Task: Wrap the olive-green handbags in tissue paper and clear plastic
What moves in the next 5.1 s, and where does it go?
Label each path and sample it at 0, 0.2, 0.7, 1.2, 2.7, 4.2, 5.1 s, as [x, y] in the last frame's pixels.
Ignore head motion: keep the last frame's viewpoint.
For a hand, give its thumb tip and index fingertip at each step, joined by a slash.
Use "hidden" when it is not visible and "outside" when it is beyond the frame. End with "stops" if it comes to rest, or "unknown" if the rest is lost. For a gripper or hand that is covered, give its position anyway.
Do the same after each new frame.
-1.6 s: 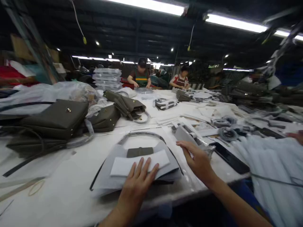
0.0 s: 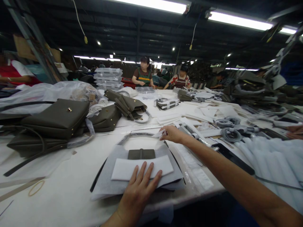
translucent paper strip: [160, 134] [160, 129] [155, 136] [158, 138] [169, 183] [164, 157] [164, 164]
left hand: [150, 183]/[161, 173] [150, 182]/[161, 172] [149, 183]/[161, 172] [148, 182]/[160, 172] [148, 182]/[161, 172] [165, 183]/[167, 174] [166, 185]/[167, 173]
right hand: [162, 140]/[160, 137] [156, 131]/[159, 130] [156, 133]/[157, 133] [157, 131]/[157, 122] [168, 188]/[163, 171] [171, 184]/[168, 170] [183, 209]/[171, 203]

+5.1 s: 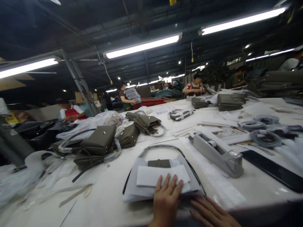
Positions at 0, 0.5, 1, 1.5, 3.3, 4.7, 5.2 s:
translucent paper strip: [180, 172] [185, 189] [187, 187] [186, 184] [185, 197] [181, 175] [180, 174]
left hand: [183, 191]/[182, 180] [179, 191]/[182, 180] [179, 188]/[181, 179] [178, 185]/[181, 180] [181, 191]/[184, 181] stops
right hand: [205, 219]/[191, 211] [199, 218]/[188, 214] [168, 167]/[166, 158] [170, 165]/[170, 167] [191, 200]/[181, 201] [176, 167]/[177, 162] [219, 145]/[226, 152]

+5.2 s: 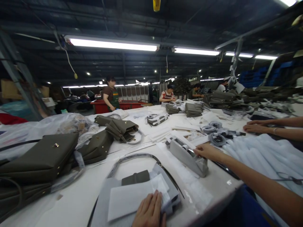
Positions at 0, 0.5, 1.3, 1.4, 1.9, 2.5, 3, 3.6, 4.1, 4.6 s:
piece of clear tape: hidden [195, 151] [204, 174] [191, 179] [152, 183] [154, 181] [152, 178] hidden hidden hidden
left hand: [161, 210]/[160, 194] [160, 213]/[161, 194] [161, 212]/[161, 191] [160, 211]/[161, 191] [159, 211]/[160, 194] [158, 211]/[159, 193] [158, 212]/[160, 194] [164, 212]/[161, 195] [119, 219]/[129, 202] outside/[128, 208]
right hand: [192, 150]/[197, 156] [193, 144]/[196, 149] [207, 173]/[207, 178] [198, 178]/[193, 178] [157, 185]/[141, 179] [153, 183]/[144, 170] [152, 181]/[148, 171] [154, 190]/[148, 182] [159, 204]/[150, 196] unknown

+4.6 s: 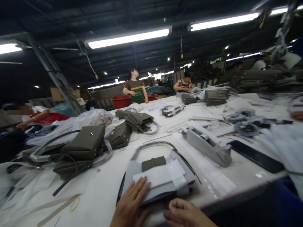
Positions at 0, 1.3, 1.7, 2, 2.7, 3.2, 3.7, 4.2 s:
olive handbag in tissue wrap: [156, 176] [149, 163] [147, 156] [146, 148] [165, 166] [162, 167] [166, 167] [167, 167]
white foam pad: [159, 176] [149, 160] [146, 152] [144, 144] [167, 165] [165, 167] [170, 168] [170, 168]
translucent paper strip: [177, 177] [161, 152] [158, 145] [155, 137] hidden hidden hidden hidden
left hand: [146, 204]/[149, 184] [139, 188]/[137, 173] [137, 182]/[132, 168] [139, 173]/[134, 160] [163, 184]/[170, 175] [163, 185]/[170, 176] [168, 186]/[175, 179] [168, 187]/[174, 177]

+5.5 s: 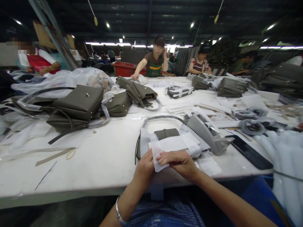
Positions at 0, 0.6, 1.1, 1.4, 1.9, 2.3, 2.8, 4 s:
translucent paper strip: [159, 158] [159, 162] [157, 173] [157, 175] [158, 191] [162, 191] [163, 185] [160, 167]
left hand: [161, 160]/[164, 153] [152, 163]/[157, 155] [153, 165]/[162, 157] [152, 166]/[162, 157] [151, 165]/[161, 156] [152, 165]/[161, 156] [153, 175]/[161, 156] [154, 165]/[160, 161]
right hand: [165, 164]/[161, 166] [167, 172]/[160, 173] [170, 185]/[162, 181] [164, 189]/[155, 185] [164, 194]/[156, 193] [171, 198]/[160, 197] [171, 197]/[162, 194] [170, 161]/[159, 160]

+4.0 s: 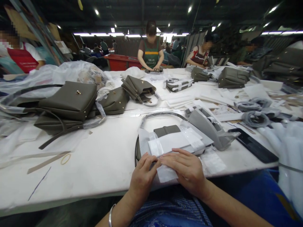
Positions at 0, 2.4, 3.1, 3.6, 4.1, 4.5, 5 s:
olive handbag in tissue wrap: [170, 141] hidden hidden [170, 139] [165, 143] [165, 141] [164, 139]
translucent paper strip: [194, 139] hidden hidden [193, 135] [190, 142] [187, 140] [188, 138]
translucent paper strip: [163, 169] hidden hidden [157, 144] [155, 147] [153, 146] [151, 143]
piece of clear tape: hidden hidden [236, 145] [200, 148] [153, 145] [153, 143] [151, 138]
right hand: [174, 163]/[162, 163] [225, 117]/[226, 122] [241, 144]/[237, 147] [208, 150]/[203, 151] [155, 145]/[157, 143] [153, 146]/[154, 136] [147, 134]/[151, 133]

